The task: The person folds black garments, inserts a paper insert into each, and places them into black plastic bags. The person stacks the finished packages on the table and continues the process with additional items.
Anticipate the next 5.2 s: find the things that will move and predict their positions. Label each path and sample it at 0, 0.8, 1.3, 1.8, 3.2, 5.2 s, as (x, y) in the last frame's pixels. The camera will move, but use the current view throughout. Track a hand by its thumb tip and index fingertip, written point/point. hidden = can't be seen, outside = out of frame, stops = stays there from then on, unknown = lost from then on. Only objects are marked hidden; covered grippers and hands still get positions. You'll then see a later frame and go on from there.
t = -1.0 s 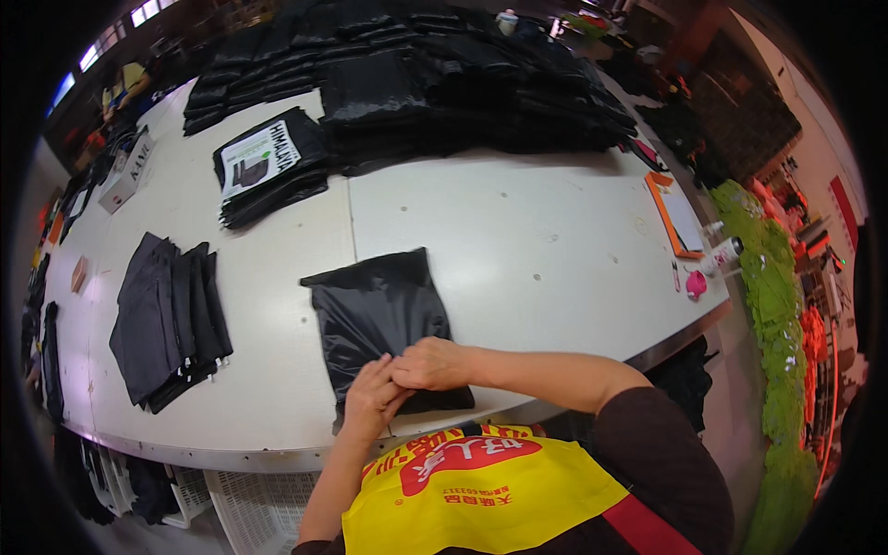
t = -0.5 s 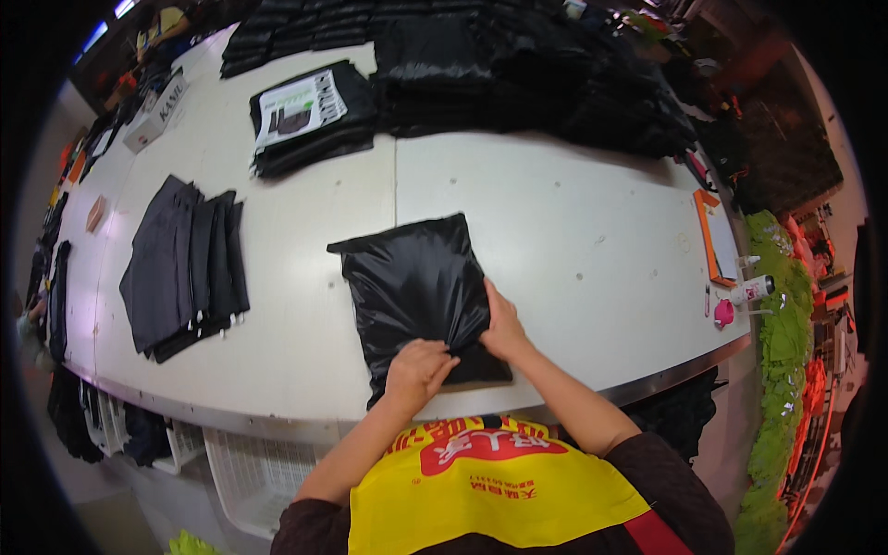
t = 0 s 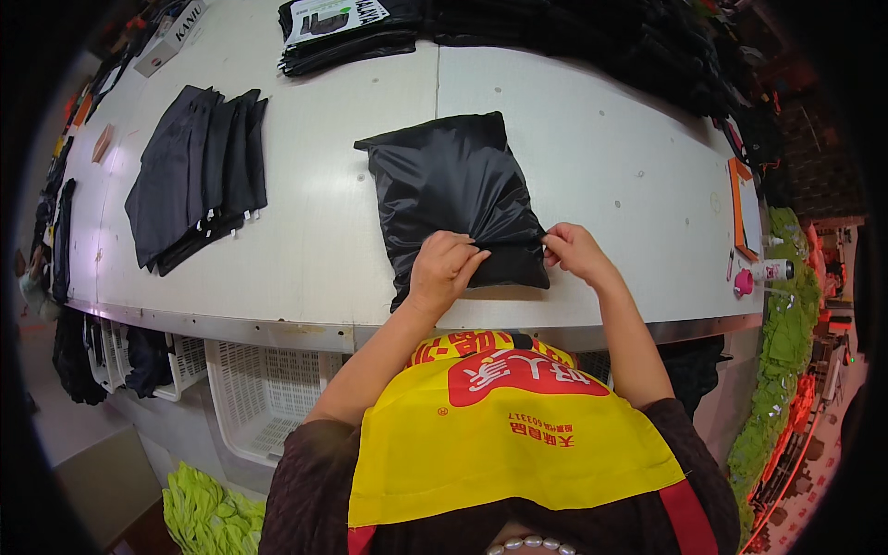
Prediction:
black plastic garment package with printed insert: (455, 204) (453, 205) (469, 212) (475, 221) (289, 426) (210, 331)
large white plastic basket: (271, 400) (271, 400) (271, 400) (271, 400) (271, 400) (281, 364)
left hand: (483, 255)/(472, 253) (482, 258)/(476, 252) (402, 233)/(427, 235) (457, 249)/(438, 236) (312, 468)/(317, 463) (351, 391)/(340, 397)
right hand: (544, 238)/(544, 246) (488, 252)/(497, 257) (439, 281)/(453, 281) (532, 279)/(526, 233) (323, 411)/(310, 371) (241, 264)/(232, 220)

